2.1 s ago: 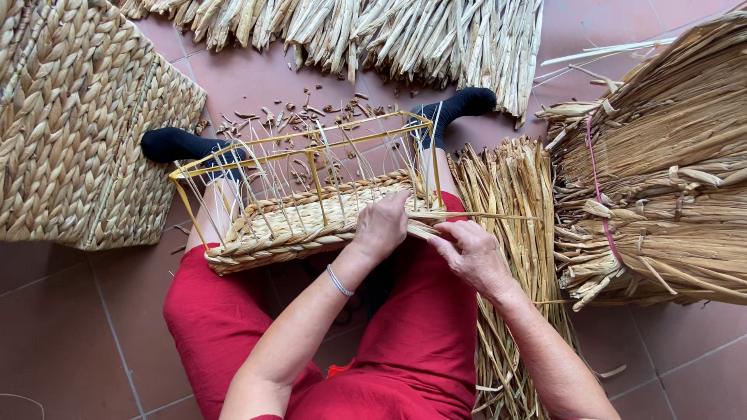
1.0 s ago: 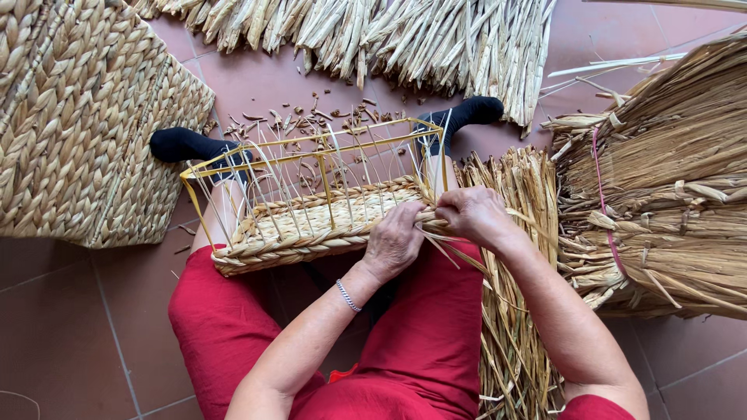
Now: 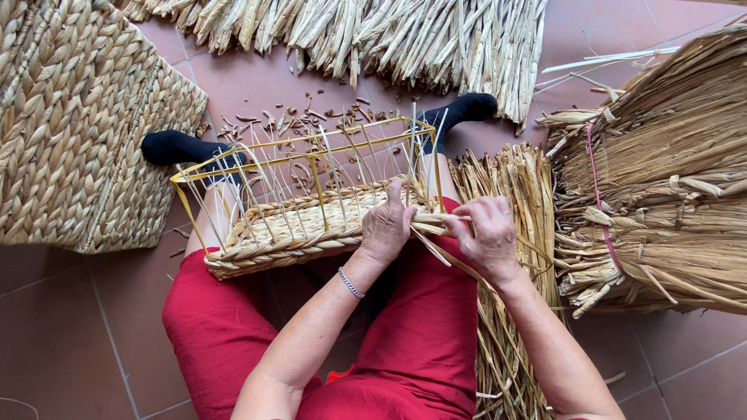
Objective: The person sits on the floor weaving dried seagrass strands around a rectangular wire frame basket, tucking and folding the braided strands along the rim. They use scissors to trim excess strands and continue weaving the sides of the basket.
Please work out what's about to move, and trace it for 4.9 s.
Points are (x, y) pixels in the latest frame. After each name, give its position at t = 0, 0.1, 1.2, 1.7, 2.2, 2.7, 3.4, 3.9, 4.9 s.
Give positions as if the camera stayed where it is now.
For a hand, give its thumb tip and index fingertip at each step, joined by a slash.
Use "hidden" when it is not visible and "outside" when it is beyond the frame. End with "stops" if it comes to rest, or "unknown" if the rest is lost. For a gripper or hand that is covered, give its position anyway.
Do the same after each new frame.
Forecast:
partly woven wire frame basket: (310, 202) (311, 203) (312, 202) (310, 201) (311, 200) (312, 201) (312, 203) (327, 202) (324, 172)
left hand: (413, 210)/(401, 182) (413, 211)/(405, 182) (438, 241)/(431, 219) (430, 221)/(430, 206) (423, 224)/(424, 219) (429, 191)/(429, 174) (422, 142)/(425, 127) (220, 260)/(215, 253) (221, 224)/(200, 219)
right hand: (443, 219)/(457, 213) (436, 247)/(453, 229) (449, 215)/(453, 212) (445, 206)/(444, 206) (428, 205)/(447, 200) (438, 210)/(447, 210) (441, 206)/(442, 207) (449, 204)/(450, 201) (447, 160)/(449, 162)

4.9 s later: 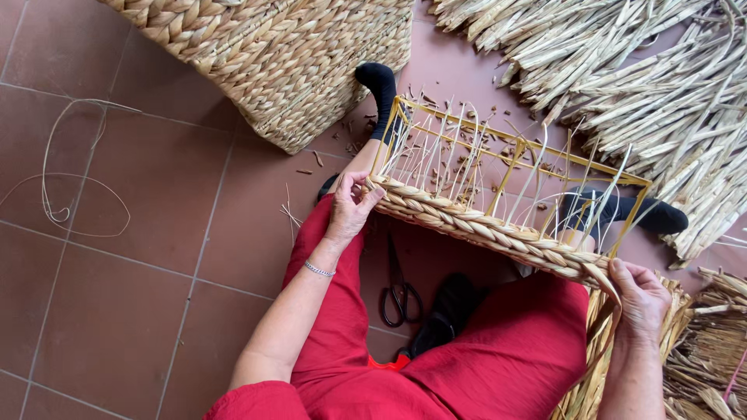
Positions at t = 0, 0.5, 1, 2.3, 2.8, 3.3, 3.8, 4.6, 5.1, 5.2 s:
partly woven wire frame basket: (500, 196) (496, 196) (496, 198) (489, 193) (490, 192) (494, 192) (491, 190) (484, 193) stops
left hand: (388, 183)/(373, 167) (368, 173)/(369, 170) (386, 190)/(374, 168) (530, 278)/(553, 253) (599, 246)/(601, 235) (601, 253)/(618, 245) (610, 251)/(628, 227) (614, 252)/(596, 251) (613, 263)/(590, 255) (612, 261)/(591, 255)
right hand: (617, 257)/(616, 260) (617, 255)/(615, 257) (614, 256)/(610, 258) (618, 251)/(613, 252) (638, 292)/(628, 294) (614, 287)/(625, 282) (630, 247)/(636, 245) (655, 246)/(627, 244) (665, 261)/(644, 265) (679, 278)/(650, 273)

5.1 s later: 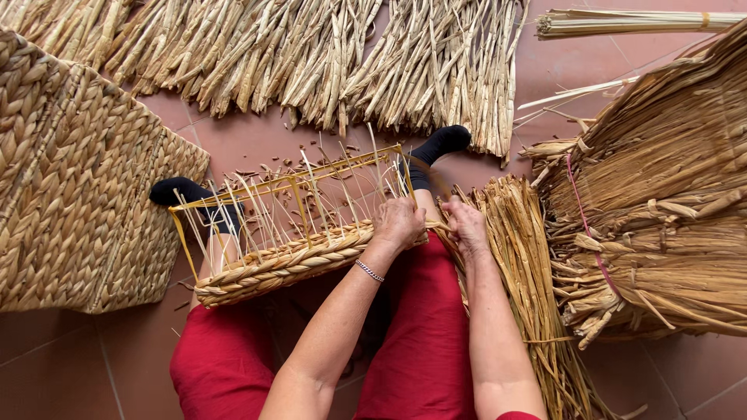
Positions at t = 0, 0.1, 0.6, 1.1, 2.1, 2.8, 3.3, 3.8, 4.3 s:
partly woven wire frame basket: (299, 229) (299, 228) (300, 229) (301, 226) (308, 194) (337, 271) (343, 271) (334, 287) (332, 279)
left hand: (426, 208)/(414, 212) (425, 207)/(414, 211) (433, 208)/(412, 205) (432, 202)/(416, 214) (309, 189)/(305, 203) (260, 320)/(248, 307) (285, 309)/(281, 297) (276, 317)/(285, 281) (299, 333)/(289, 297)
right hand: (451, 183)/(445, 194) (474, 185)/(457, 195) (440, 220)/(436, 222) (423, 205)/(428, 205) (420, 201)/(418, 211) (400, 309)/(420, 306) (338, 317)/(337, 306) (295, 327)/(276, 319) (313, 308)/(321, 317)

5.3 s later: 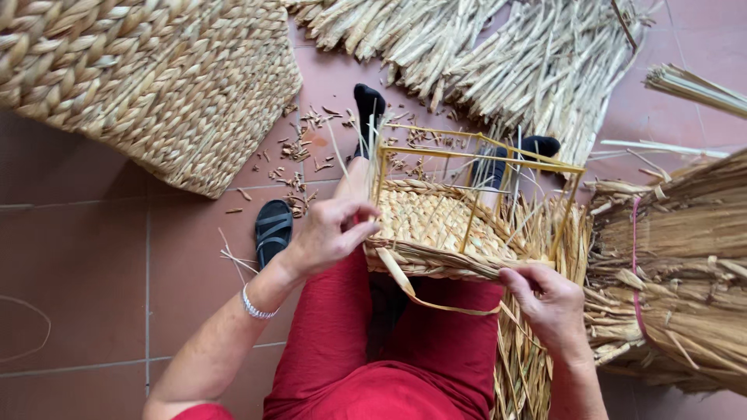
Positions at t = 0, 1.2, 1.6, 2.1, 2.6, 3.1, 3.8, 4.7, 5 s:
partly woven wire frame basket: (465, 216) (457, 203) (469, 213) stops
dried seagrass strand: hidden (557, 277) (615, 247) (475, 278) (477, 283) hidden hidden hidden hidden
left hand: (376, 229)/(379, 212) (388, 246)/(387, 235) (390, 248)/(391, 237) (386, 271)/(386, 261) (389, 254)/(391, 248) (400, 254)/(404, 247) (404, 254)/(420, 246) (411, 255)/(428, 237) (407, 267)/(412, 257)
right hand: (506, 275)/(510, 272) (549, 245)/(554, 238) (622, 249)/(619, 245) (418, 255)/(430, 255) (403, 259)/(421, 261) (406, 309)/(422, 291) (463, 268)/(470, 262) (489, 248)/(490, 256) (449, 259)/(461, 254)

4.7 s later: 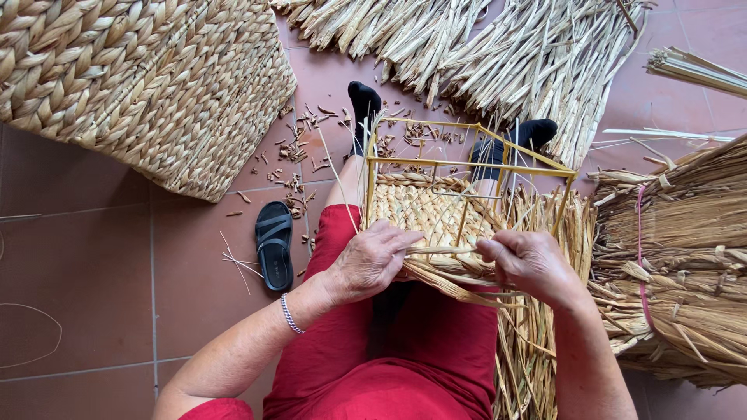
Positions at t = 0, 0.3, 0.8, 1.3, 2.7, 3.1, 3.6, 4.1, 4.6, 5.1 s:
thin dried seagrass strand: hidden hidden hidden (538, 292) (515, 275) (504, 274) (501, 270) (511, 268) (534, 285) hidden
left hand: (402, 253)/(418, 234) (397, 265)/(402, 255) (400, 244)/(400, 241) (394, 248)/(401, 239) (389, 270)/(397, 261) (391, 283)/(397, 272) (405, 247)/(397, 201) (419, 242)/(427, 243) (405, 262)/(436, 245) (427, 288)/(443, 265)
right hand: (480, 244)/(483, 252) (439, 256)/(452, 250) (428, 272)/(452, 281) (575, 285)/(571, 290) (445, 270)/(452, 265) (412, 261)/(426, 260) (436, 282)/(449, 268) (445, 306)/(457, 285) (454, 312)/(456, 296) (455, 264)/(462, 252)

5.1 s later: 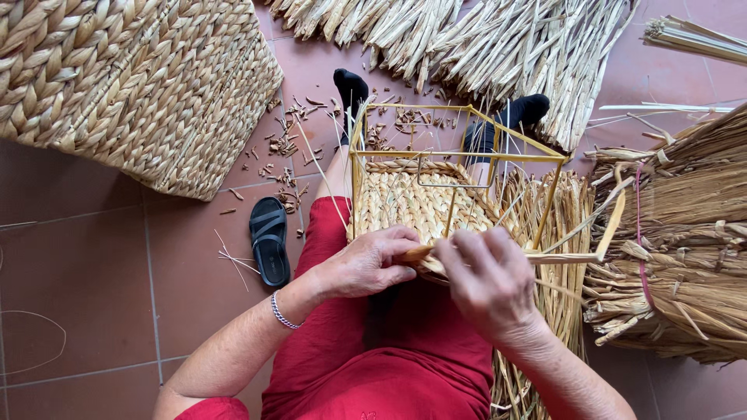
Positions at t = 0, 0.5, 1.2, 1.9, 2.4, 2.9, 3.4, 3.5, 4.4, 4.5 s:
left hand: (414, 277)/(430, 253) (415, 255)/(427, 219) (418, 249)/(423, 233) (415, 241)/(415, 237) (390, 242)/(416, 229) (413, 276)/(435, 246) (411, 239)/(415, 230) (411, 257)/(409, 254) (417, 236)/(410, 189) (416, 235)/(423, 209)
right hand: (439, 253)/(445, 240) (464, 232)/(470, 251) (436, 248)/(462, 250) (428, 296)/(440, 287) (430, 284)/(439, 278) (450, 258)/(455, 249) (469, 242)/(475, 245) (461, 247)/(470, 243) (447, 291)/(468, 260) (450, 293)/(470, 265)

